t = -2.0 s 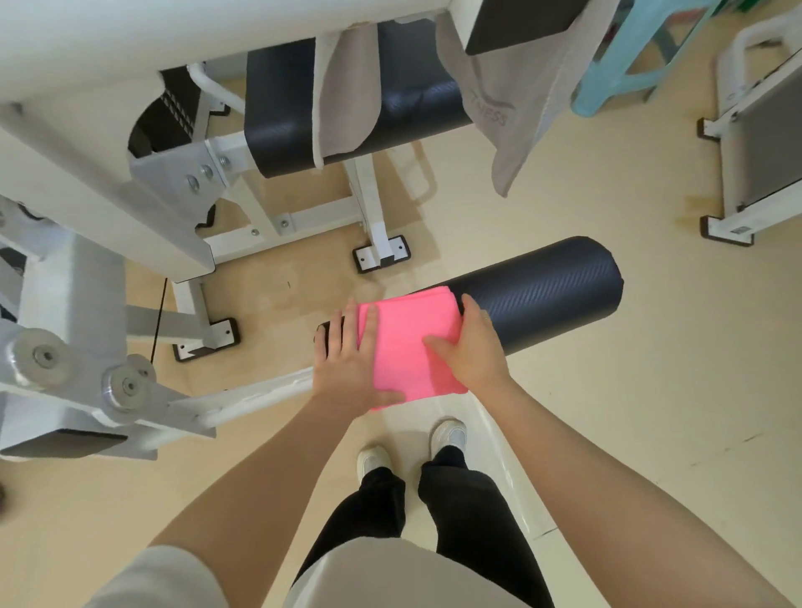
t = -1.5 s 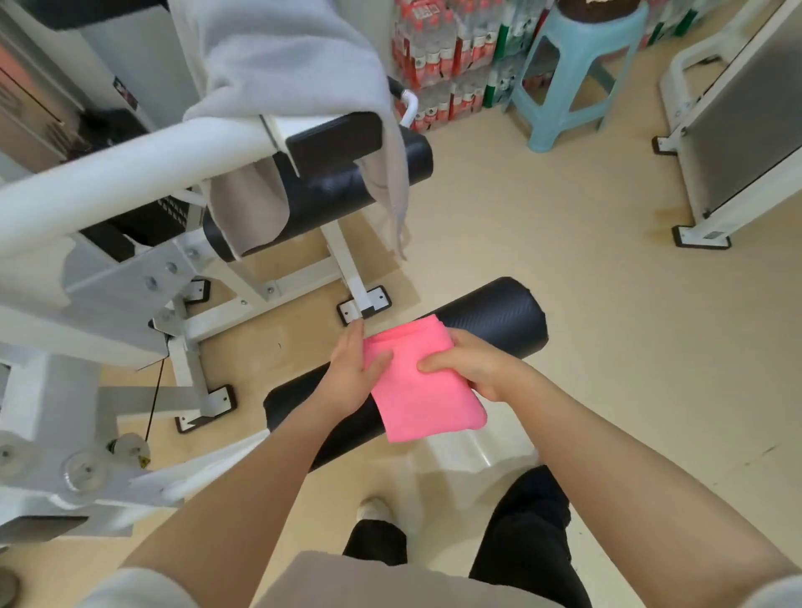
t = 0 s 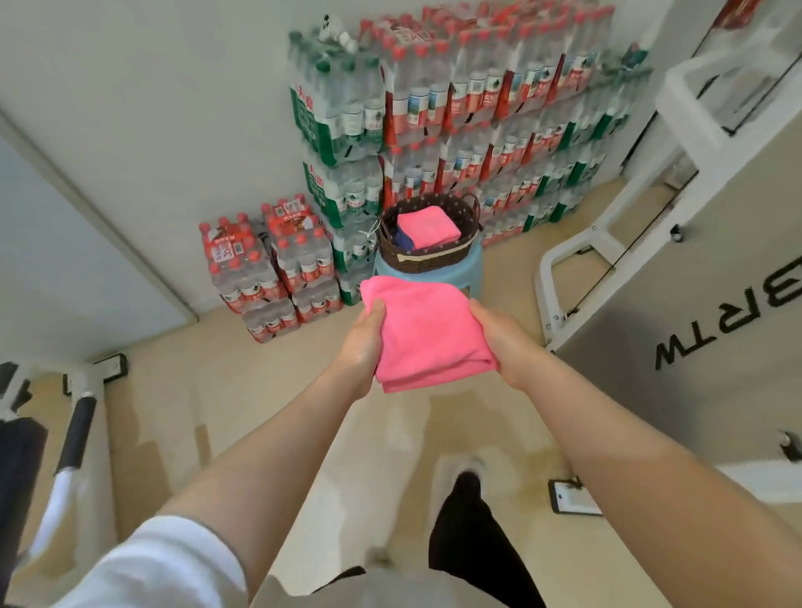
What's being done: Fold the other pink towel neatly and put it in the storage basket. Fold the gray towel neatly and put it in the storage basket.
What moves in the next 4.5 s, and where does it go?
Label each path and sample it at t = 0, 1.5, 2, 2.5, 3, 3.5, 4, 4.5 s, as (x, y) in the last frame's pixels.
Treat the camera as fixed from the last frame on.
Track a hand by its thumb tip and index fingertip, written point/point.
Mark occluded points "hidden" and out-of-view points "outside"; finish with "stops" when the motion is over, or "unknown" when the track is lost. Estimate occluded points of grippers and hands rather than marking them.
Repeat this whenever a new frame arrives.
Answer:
pink towel: (430, 332) (429, 225) stops
left hand: (379, 295)/(384, 298) (424, 241)/(409, 217) (400, 213)/(396, 216) (273, 351)/(269, 347) outside unknown
right hand: (464, 298)/(453, 310) (436, 241)/(437, 210) (421, 196)/(429, 192) (281, 316)/(289, 327) outside outside unknown

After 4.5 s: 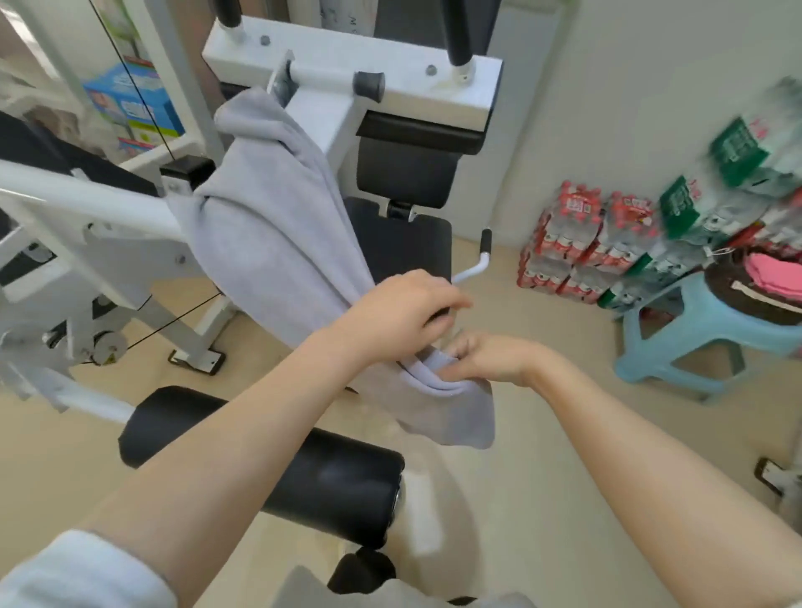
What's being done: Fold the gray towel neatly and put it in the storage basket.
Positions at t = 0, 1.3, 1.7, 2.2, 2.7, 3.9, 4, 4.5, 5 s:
gray towel: (313, 263) (420, 517) (410, 464) (354, 527) (363, 530) (351, 510) (356, 512) (352, 504) (352, 521)
left hand: (449, 314)/(464, 309) outside (296, 513)/(300, 516) (307, 584)/(286, 605) (276, 489)/(235, 521) (282, 462)/(269, 485) (289, 477)/(275, 493) (292, 503)/(306, 515) (276, 519)/(278, 540)
right hand: (435, 378)/(441, 393) (543, 528)/(547, 576) (377, 538)/(421, 467) (288, 577)/(274, 587) (324, 595)/(327, 597) (332, 521)/(322, 523) (321, 529)/(292, 541) (277, 518)/(297, 557) (275, 504)/(295, 567)

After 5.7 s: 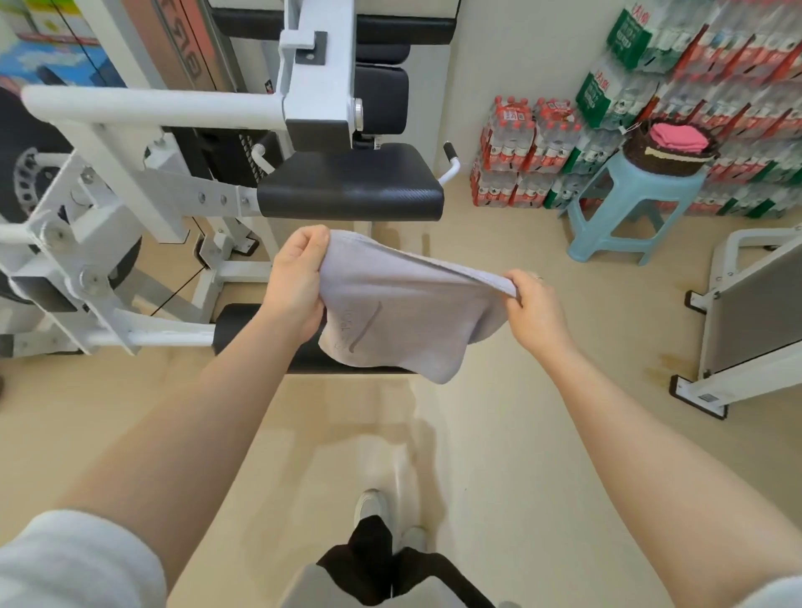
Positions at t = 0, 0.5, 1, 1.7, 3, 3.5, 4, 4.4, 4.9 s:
gray towel: (411, 307) (378, 360) (282, 314) (298, 263) (308, 332) (316, 325) (323, 330) (319, 327) (318, 324)
left hand: (322, 228)/(337, 233) (246, 280)/(258, 294) (166, 235)/(175, 246) (211, 183)/(211, 191) (236, 310)/(235, 324) (257, 297)/(255, 307) (260, 297)/(256, 303) (252, 285)/(259, 282) (266, 309)/(256, 309)
right hand: (515, 296)/(498, 284) (484, 290)/(474, 292) (391, 293)/(409, 289) (411, 216)/(417, 221) (405, 335)/(395, 338) (376, 300)/(375, 291) (293, 307)/(302, 300) (302, 309)/(314, 305) (381, 309)/(391, 295)

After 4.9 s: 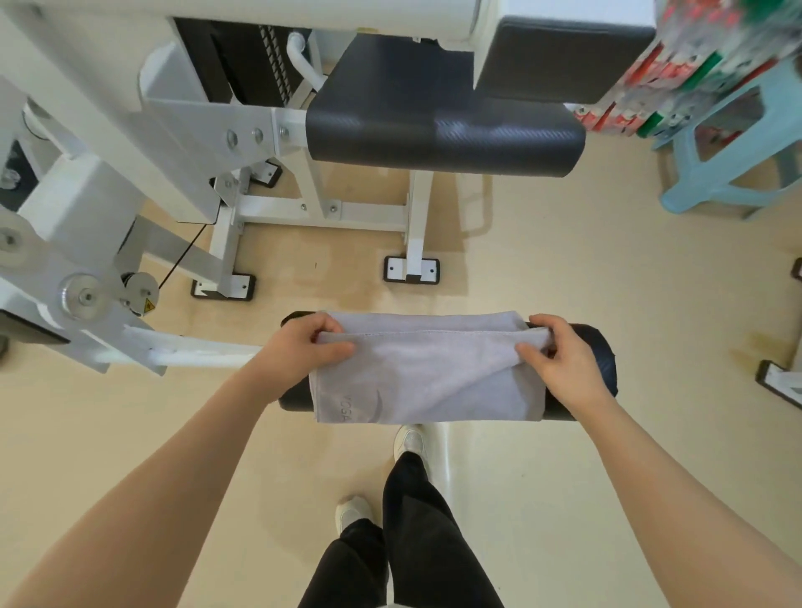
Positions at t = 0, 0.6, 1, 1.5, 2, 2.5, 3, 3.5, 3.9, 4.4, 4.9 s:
gray towel: (429, 369) (425, 359) (418, 355) (421, 356) (425, 356) (426, 354) (358, 356) (341, 354) (351, 355) (355, 359) (466, 351)
left hand: (353, 346)/(340, 346) (320, 320)/(327, 328) (316, 316)/(297, 305) (387, 404)/(369, 332) (433, 383)/(414, 324) (435, 403)/(422, 303) (310, 312)/(337, 330) (295, 328)/(296, 272) (338, 396)/(322, 299) (325, 405)/(317, 299) (469, 304)/(438, 288)
right hand: (520, 346)/(527, 319) (516, 314)/(517, 327) (516, 300)/(522, 307) (442, 345)/(448, 310) (495, 347)/(517, 344) (497, 338)/(479, 325) (331, 341)/(342, 316) (339, 382)/(388, 304) (349, 402)/(405, 312) (386, 330)/(395, 341) (495, 344)/(484, 329)

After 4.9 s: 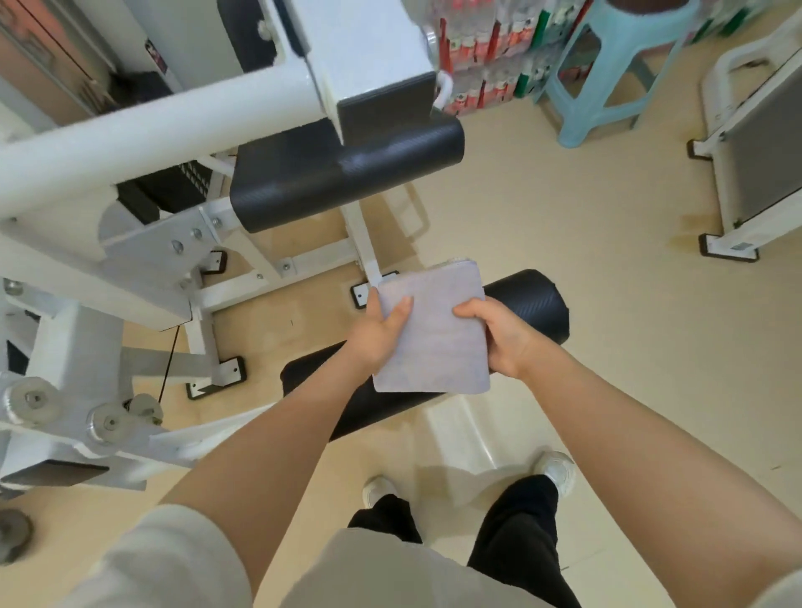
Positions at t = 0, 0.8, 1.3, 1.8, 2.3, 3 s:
gray towel: (432, 328) outside (793, 9) outside outside outside
left hand: (417, 292)/(393, 291) (772, 110)/(787, 120) outside outside outside outside
right hand: (448, 312)/(436, 305) outside outside outside outside outside

